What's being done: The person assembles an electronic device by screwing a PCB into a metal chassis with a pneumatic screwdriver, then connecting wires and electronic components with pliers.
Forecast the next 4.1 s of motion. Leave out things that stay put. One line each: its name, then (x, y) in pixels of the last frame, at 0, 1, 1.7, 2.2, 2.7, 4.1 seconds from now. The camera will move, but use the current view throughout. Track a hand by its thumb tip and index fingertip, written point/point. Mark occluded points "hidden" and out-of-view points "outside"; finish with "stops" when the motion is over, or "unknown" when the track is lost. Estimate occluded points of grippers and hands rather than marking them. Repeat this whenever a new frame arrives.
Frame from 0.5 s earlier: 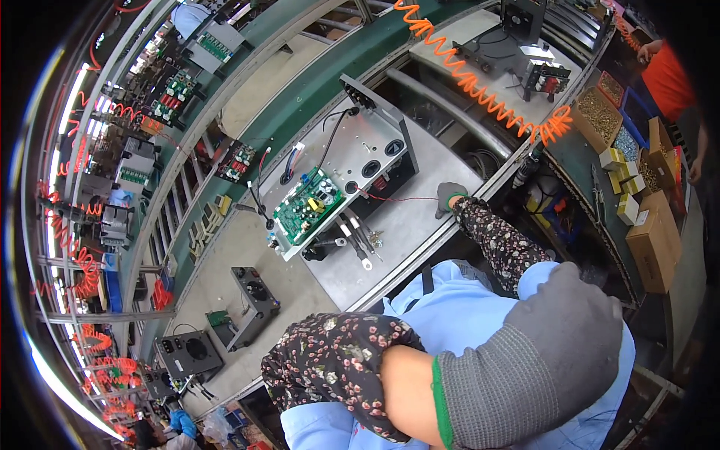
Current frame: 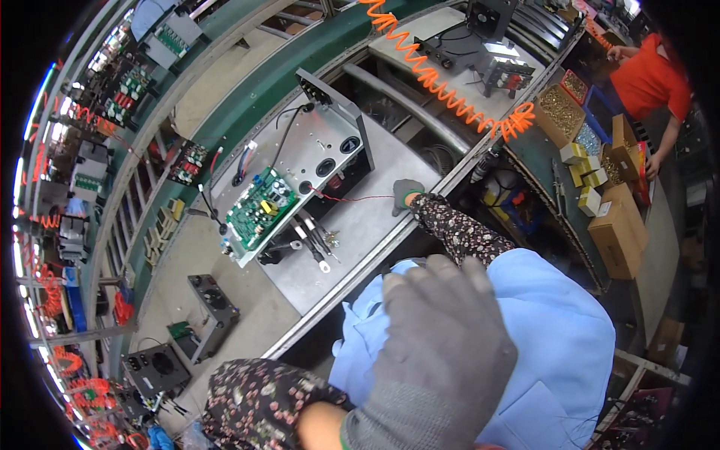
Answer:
left hand: (459, 320)/(455, 274) (298, 358)/(302, 343) (275, 409)/(277, 401) (253, 411)/(251, 393) (252, 399)/(247, 380) (294, 444)/(287, 440)
right hand: (394, 214)/(399, 195) (294, 353)/(295, 352) (275, 395)/(279, 390) (253, 384)/(257, 375) (249, 381)/(254, 379) (285, 432)/(283, 432)

